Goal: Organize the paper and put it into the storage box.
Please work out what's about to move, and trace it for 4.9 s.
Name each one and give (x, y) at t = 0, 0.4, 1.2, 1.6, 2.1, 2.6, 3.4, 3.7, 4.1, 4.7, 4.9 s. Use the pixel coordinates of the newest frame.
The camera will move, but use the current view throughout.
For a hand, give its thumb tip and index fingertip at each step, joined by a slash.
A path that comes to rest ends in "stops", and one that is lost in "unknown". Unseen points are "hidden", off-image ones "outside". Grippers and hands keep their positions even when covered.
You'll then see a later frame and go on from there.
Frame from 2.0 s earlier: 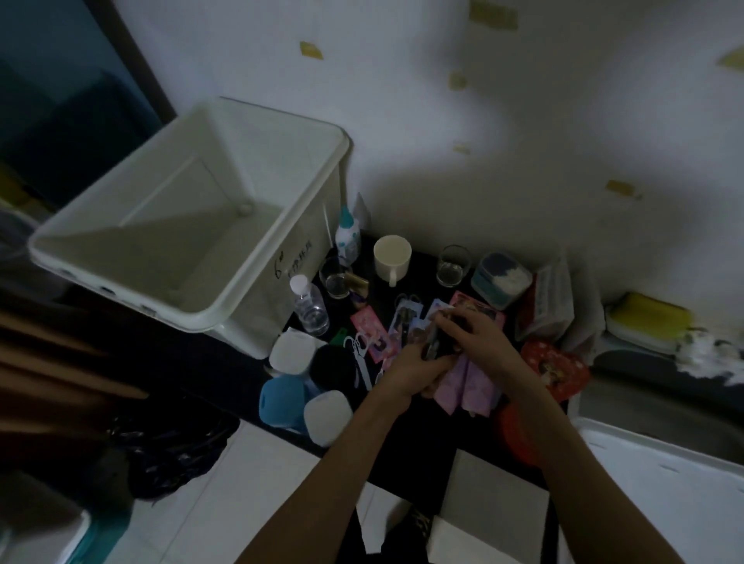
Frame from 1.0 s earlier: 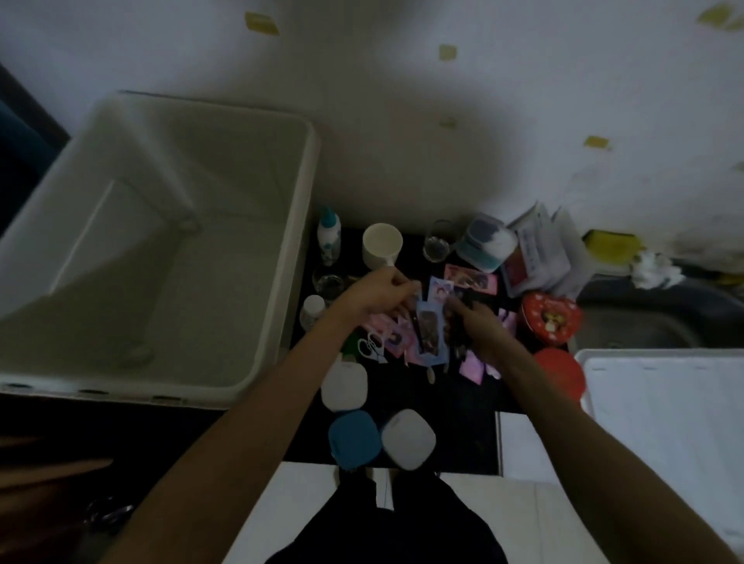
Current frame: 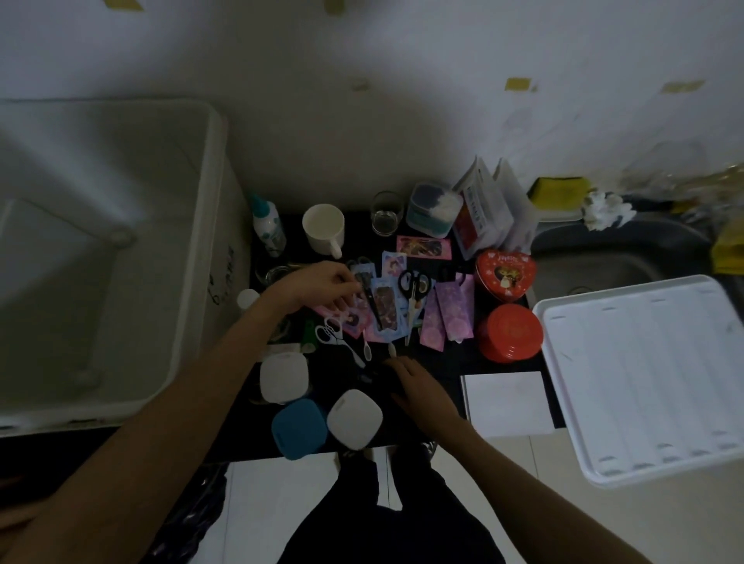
stack of pink and blue cards: (344, 316) (344, 316) (344, 316) (349, 310) (355, 272) (349, 276) (348, 261) (354, 242) (369, 262) (336, 268) (329, 273)
blue card with brown picture: (386, 306) (386, 306) (386, 306) (386, 306) (386, 306) (386, 306) (395, 279) (395, 253) (371, 256) hidden hidden
lavender character card: (393, 266) (393, 266) (393, 266) (393, 266) (393, 266) (393, 266) (406, 239) (416, 211) (412, 209) (335, 267) (329, 272)
black pens: (374, 378) (380, 386) (398, 392) stops
left hand: (360, 283)/(357, 291) (340, 297)/(339, 293) (339, 320)/(349, 296) (348, 314)/(339, 304) (349, 286)/(346, 281) (350, 285)/(351, 291) (353, 269)/(351, 253) (358, 237)/(361, 237) (382, 261)/(388, 256) (330, 260)/(331, 257) (330, 263)/(334, 261)
right hand: (393, 393)/(384, 363) (398, 401)/(395, 359) (377, 319)/(386, 307) (386, 313)/(390, 316) (379, 324)/(385, 319) (380, 291)/(406, 245) (407, 249)/(413, 250) (415, 223)/(415, 222) (425, 200)/(420, 213) (383, 293)/(395, 283) (375, 320)/(389, 282)

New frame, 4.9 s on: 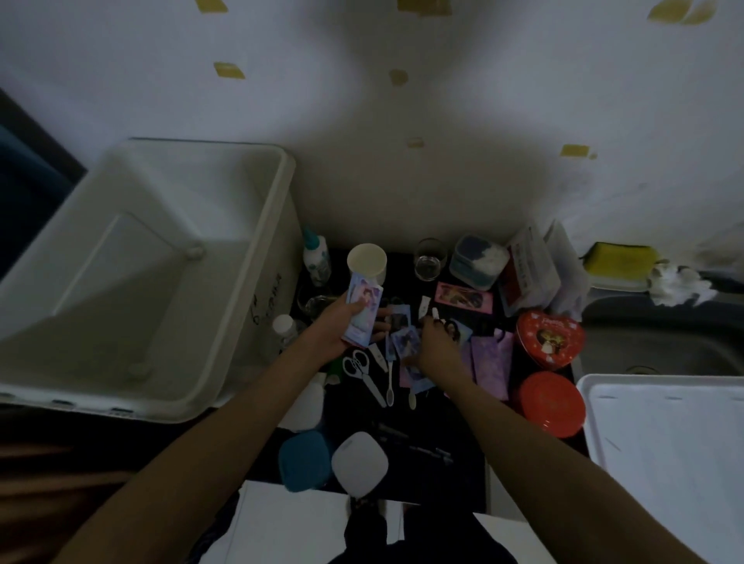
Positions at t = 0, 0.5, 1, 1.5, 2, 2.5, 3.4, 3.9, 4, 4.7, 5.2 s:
stack of pink and blue cards: (363, 310) (362, 321) (389, 313) (361, 305) (349, 308) (396, 311) (392, 311) (417, 319) (418, 320) stops
blue and pink character cards: (408, 348) (418, 340) (420, 294) (360, 301) (349, 307) hidden hidden hidden hidden hidden hidden
blue card with dark-haired figure: (399, 320) (399, 320) (399, 320) (399, 320) (398, 325) (419, 301) (394, 309) hidden hidden hidden hidden
light blue card: (458, 334) (458, 334) (458, 334) (458, 334) (458, 334) (458, 334) (491, 294) (445, 308) (443, 310) (432, 323) (432, 326)
pink-purple card: (465, 359) (465, 359) (465, 359) (465, 359) (465, 359) (465, 359) (465, 359) (465, 359) (479, 378) (515, 341) (479, 319)
left hand: (364, 301)/(369, 299) (370, 315)/(370, 302) (394, 287)/(417, 301) (368, 309)/(374, 292) (357, 314)/(355, 278) (415, 289)/(408, 284) (400, 299)/(403, 279) (426, 300)/(433, 301) (427, 302)/(432, 301) (425, 305)/(422, 296) (427, 299)/(434, 296)
right hand: (402, 364)/(423, 327) (410, 346)/(428, 345) (420, 284)/(419, 280) (396, 340)/(419, 343) (399, 337)/(415, 347) (429, 310)/(432, 321) (489, 278)/(496, 283) (466, 357)/(492, 336) (460, 370)/(493, 337) (489, 364)/(502, 340) (474, 307)/(482, 296)

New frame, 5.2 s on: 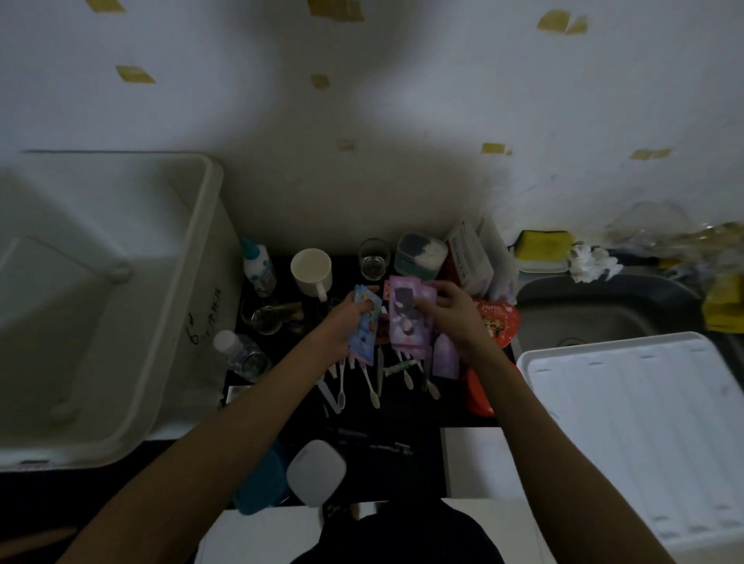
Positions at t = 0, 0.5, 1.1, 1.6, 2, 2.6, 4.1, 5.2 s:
pink card with dark picture: (408, 291) (408, 291) (408, 291) (408, 291) (408, 291) (408, 291) (426, 296) (404, 345)
stack of pink and blue cards: (365, 326) (362, 315) (348, 317) (339, 320) (332, 321) (351, 316) (341, 314) (366, 340)
pink-purple card: (408, 314) (362, 313) (346, 316) (338, 319) (329, 320) (345, 310) (335, 307) (358, 352)
pink-purple card: (446, 357) (446, 357) (436, 328) (431, 326) (421, 321) (358, 261) (361, 242) hidden
left hand: (373, 299)/(380, 295) (372, 304)/(378, 299) (357, 306)/(355, 281) (352, 309)/(352, 281) (344, 311)/(345, 281) (361, 293)/(366, 294) (361, 301)/(364, 294) (374, 312)/(390, 307)
right hand: (416, 301)/(423, 290) (436, 341)/(442, 340) (435, 349)/(459, 339) (426, 339)/(459, 341) (426, 340)/(440, 342) (386, 304)/(393, 319) (438, 309)/(444, 321) (414, 307)/(410, 305)

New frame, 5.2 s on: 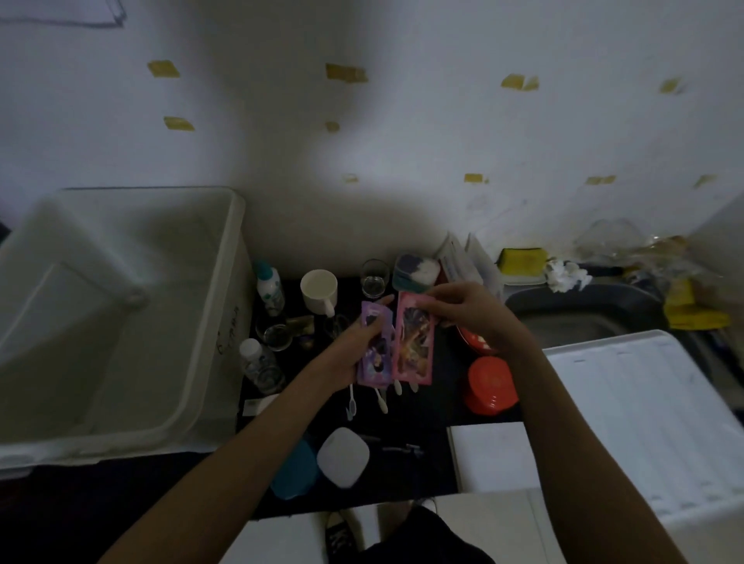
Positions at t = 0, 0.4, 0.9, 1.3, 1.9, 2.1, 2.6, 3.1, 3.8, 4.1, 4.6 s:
white mug: (319, 290) (319, 290) (319, 290) (319, 290) (319, 290) (319, 290) (319, 290) (319, 290) (319, 290) (335, 269) (299, 296)
pink card with dark picture: (414, 338) (423, 352) (513, 390) (509, 435) (499, 451) (499, 450) (488, 454) stops
stack of pink and blue cards: (375, 344) (421, 356) (513, 390) (508, 435) (499, 451) (498, 450) (488, 454) stops
left hand: (385, 313)/(398, 310) (425, 299)/(451, 312) (501, 347)/(508, 363) (512, 440)/(512, 424) (486, 474)/(479, 437) (485, 471)/(480, 434) (487, 438)/(476, 411) (334, 322)/(324, 323) (303, 311)/(302, 311) (326, 302)/(296, 266) (324, 313)/(295, 277)
right hand: (421, 303)/(417, 304) (453, 315)/(467, 309) (510, 421)/(503, 413) (528, 465)/(513, 435) (511, 476)/(507, 437) (512, 476)/(509, 438) (506, 424)/(506, 409) (370, 321)/(369, 321) (338, 299)/(337, 310) (363, 274)/(358, 286) (365, 338)/(358, 337)

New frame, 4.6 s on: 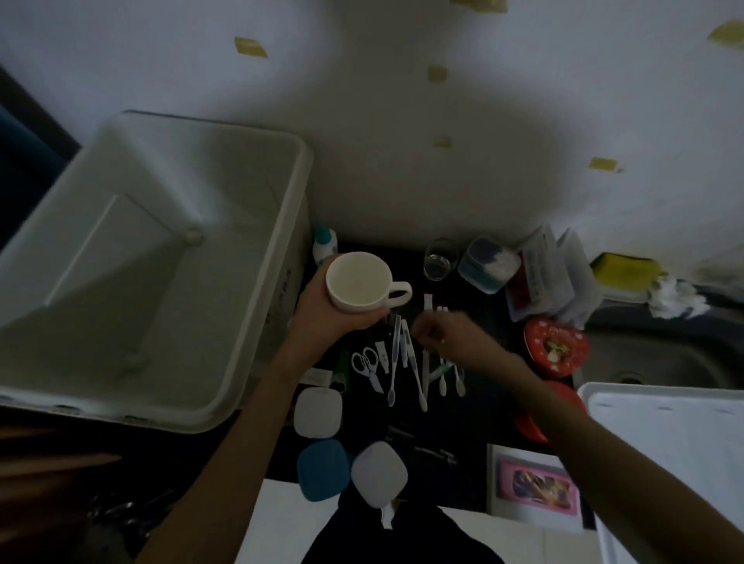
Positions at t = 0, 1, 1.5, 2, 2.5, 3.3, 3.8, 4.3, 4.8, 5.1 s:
white mug: (359, 283) (336, 301) (334, 304) (333, 308) (387, 299) (410, 294) (353, 287) (355, 284) (365, 286) (349, 289)
small white tube: (382, 357) (382, 357) (381, 350) (389, 332) (414, 273) (406, 300) (352, 294) (355, 292) (365, 293) (350, 296)
small white tube: (428, 302) (428, 302) (428, 302) (428, 302) (428, 302) (428, 302) (428, 302) (439, 302) (444, 316) (447, 324)
left hand: (385, 312)/(359, 262) (366, 325)/(332, 278) (363, 331)/(329, 281) (361, 334)/(327, 283) (413, 327)/(386, 271) (437, 320)/(411, 267) (380, 312)/(351, 266) (383, 309)/(351, 265) (391, 314)/(361, 266) (378, 315)/(347, 270)
right hand: (421, 335)/(414, 333) (412, 364)/(397, 354) (381, 356)/(382, 346) (390, 336)/(399, 340) (397, 279)/(400, 265) (451, 248)/(449, 247) (427, 307)/(439, 297) (452, 295)/(445, 296) (448, 377)/(451, 363) (454, 375)/(456, 366)

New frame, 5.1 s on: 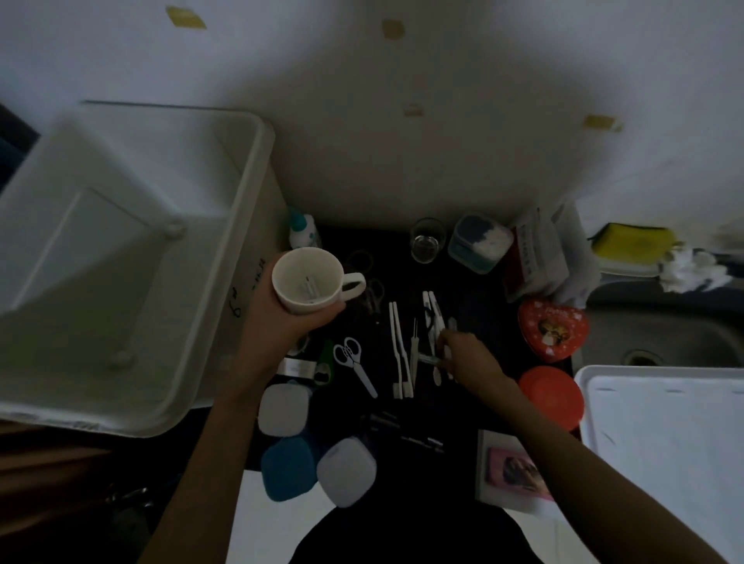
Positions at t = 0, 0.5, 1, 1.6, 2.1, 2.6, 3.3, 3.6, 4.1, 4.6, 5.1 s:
white mug: (309, 280) (313, 284) (315, 288) (320, 289) (356, 291) (366, 296) (365, 298) (321, 293) (299, 310) (305, 303) (314, 298)
small white tube: (310, 287) (314, 291) (315, 295) (319, 296) hidden hidden hidden (315, 300) (293, 317) (299, 308) (308, 304)
small white tube: (433, 310) (438, 325) hidden hidden (348, 271) (368, 293) (362, 304) (325, 305) (304, 322) (309, 313) (318, 310)
small green and white tube: (429, 359) (448, 331) hidden hidden (364, 239) (369, 300) (372, 313) (331, 308) (310, 325) (316, 316) (324, 313)
white toothbrush: (395, 350) (395, 350) (395, 350) (395, 350) (395, 350) (395, 350) (395, 350) (395, 350) (385, 334) (411, 311) (437, 323)
white toothbrush: (403, 350) (403, 350) (403, 350) (403, 350) (403, 350) (403, 350) (403, 350) (403, 350) (390, 333) (416, 311) (446, 319)
left hand: (340, 307)/(308, 260) (344, 312)/(310, 264) (346, 316)/(311, 266) (352, 318)/(318, 263) (387, 321)/(360, 257) (398, 323)/(373, 263) (398, 329)/(374, 263) (355, 322)/(323, 265) (336, 336)/(301, 279) (339, 331)/(304, 274) (347, 328)/(312, 269)
right hand: (443, 362)/(445, 353) (451, 335)/(453, 334) (437, 334)/(447, 338) (449, 320)/(453, 331) (367, 264)/(373, 242) (359, 265)/(363, 259) (374, 284)/(369, 279) (434, 283)/(436, 281) (386, 361)/(401, 340) (420, 335)/(427, 336) (430, 361)/(455, 340)

